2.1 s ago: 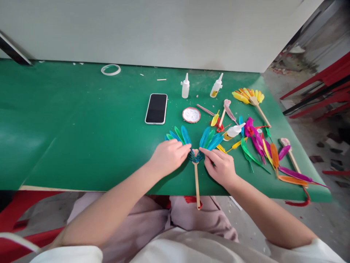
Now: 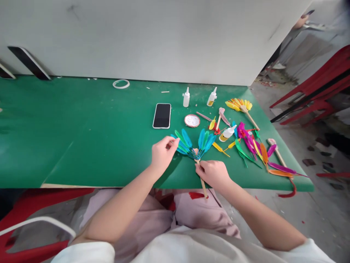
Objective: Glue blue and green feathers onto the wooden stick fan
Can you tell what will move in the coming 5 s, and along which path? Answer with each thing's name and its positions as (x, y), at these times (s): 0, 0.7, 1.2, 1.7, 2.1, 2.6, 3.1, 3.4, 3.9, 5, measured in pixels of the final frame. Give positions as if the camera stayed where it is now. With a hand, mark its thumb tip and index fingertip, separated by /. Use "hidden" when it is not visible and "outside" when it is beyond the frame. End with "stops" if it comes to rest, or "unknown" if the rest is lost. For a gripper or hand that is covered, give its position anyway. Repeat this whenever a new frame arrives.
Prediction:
blue and green feather fan on wooden stick: (196, 155) (181, 146) (180, 148) (178, 150) stops
left hand: (178, 141)/(176, 142) (174, 136)/(167, 129) (170, 133)/(162, 124) (168, 133)/(159, 123) (164, 129)/(163, 126) (160, 128)/(162, 125) (159, 134)/(164, 131) (155, 126)/(158, 119) (158, 129)/(156, 118) (167, 134)/(162, 119)
right hand: (199, 164)/(204, 171) (182, 143)/(179, 142) (179, 144)/(179, 145) (177, 146)/(178, 146) (179, 146)/(179, 146) (176, 148)/(177, 149) (175, 150)/(175, 150) (178, 146)/(179, 147) (178, 147)/(178, 147) (177, 149)/(176, 149)

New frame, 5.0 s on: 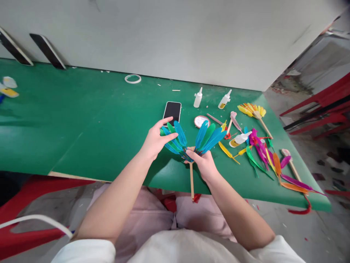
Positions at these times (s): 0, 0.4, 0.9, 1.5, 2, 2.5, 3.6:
blue and green feather fan on wooden stick: (190, 154) (192, 153) (196, 156) (201, 162) stops
left hand: (178, 134)/(173, 118) (179, 134)/(173, 118) (183, 139)/(179, 128) (182, 139)/(179, 128) stops
right hand: (187, 151)/(186, 150) (189, 150)/(186, 149) (238, 156)/(236, 154) (241, 162)/(240, 164) (279, 163)/(282, 163) (268, 163)/(271, 157) (286, 161)/(286, 156)

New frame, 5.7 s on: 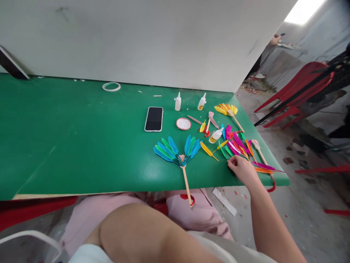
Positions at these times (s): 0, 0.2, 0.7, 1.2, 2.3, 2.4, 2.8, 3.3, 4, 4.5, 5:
single blue feather: (223, 131) (223, 131) (222, 129) (262, 105) (186, 142) (186, 142) (186, 142) (182, 142) (175, 143) (177, 142) (172, 146)
right hand: (228, 162)/(231, 165) (228, 154)/(231, 157) (221, 133)/(221, 126) (265, 105)/(261, 110) (184, 139)/(187, 142) (186, 138)/(188, 134) (190, 134)/(188, 130) (183, 140)/(182, 132) (176, 142)/(172, 131) (178, 139)/(175, 128) (188, 168)/(182, 165)

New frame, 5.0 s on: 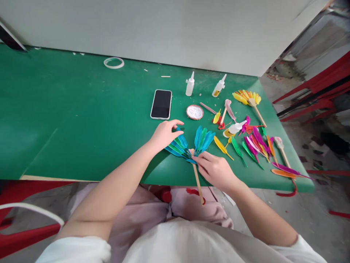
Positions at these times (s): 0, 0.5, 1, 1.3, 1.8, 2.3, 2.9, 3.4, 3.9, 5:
single blue feather: (181, 137) (181, 130) stops
left hand: (182, 132)/(184, 125) (181, 121)/(181, 114) (173, 115)/(175, 113) (180, 128)/(179, 121) (179, 129)/(179, 123) (181, 130)/(181, 124) (182, 131)/(182, 125) (182, 131)/(181, 125) (175, 121)/(176, 118) (183, 135)/(184, 125)
right hand: (199, 164)/(191, 159) (199, 164)/(192, 159) (186, 136)/(184, 125) (181, 136)/(180, 126) (202, 159)/(200, 153) (198, 165)/(196, 155) (198, 166)/(194, 155) (197, 166)/(193, 157) (196, 166)/(192, 156) (198, 166)/(195, 153)

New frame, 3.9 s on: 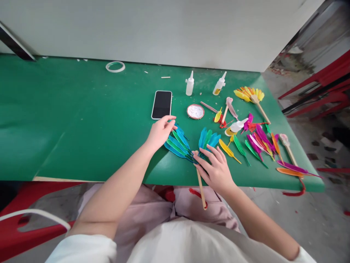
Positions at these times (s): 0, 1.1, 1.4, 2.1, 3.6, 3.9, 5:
left hand: (175, 122)/(177, 119) (184, 135)/(185, 124) (184, 135)/(185, 125) (192, 152)/(197, 155) (187, 136)/(187, 123) (187, 136)/(187, 123) (171, 128)/(173, 117)
right hand: (198, 165)/(194, 156) (199, 165)/(196, 153) (199, 166)/(194, 158) (201, 165)/(198, 158) (198, 166)/(196, 159) (198, 170)/(196, 169) (197, 167)/(193, 166)

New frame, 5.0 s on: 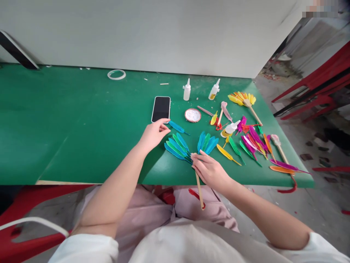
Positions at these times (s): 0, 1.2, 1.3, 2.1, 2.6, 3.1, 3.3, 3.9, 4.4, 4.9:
single blue feather: (177, 127) (177, 127) (177, 127) (177, 127) (177, 127) (177, 127) (177, 127) (179, 129) (183, 130) (192, 140)
left hand: (170, 131)/(171, 120) (179, 138)/(180, 128) (177, 134)/(178, 124) (161, 123)/(164, 112) (185, 159)/(192, 155) (180, 138)/(180, 126) (180, 140)/(181, 127) (171, 127)/(179, 122) (177, 127)/(178, 127) (186, 139)/(186, 138)
right hand: (195, 166)/(191, 166) (192, 147)/(191, 147) (182, 143)/(183, 144) (170, 136)/(168, 134) (201, 167)/(192, 158) (192, 170)/(190, 159) (193, 168)/(189, 160) (195, 166)/(189, 161) (195, 166)/(189, 161) (235, 144)/(239, 132)

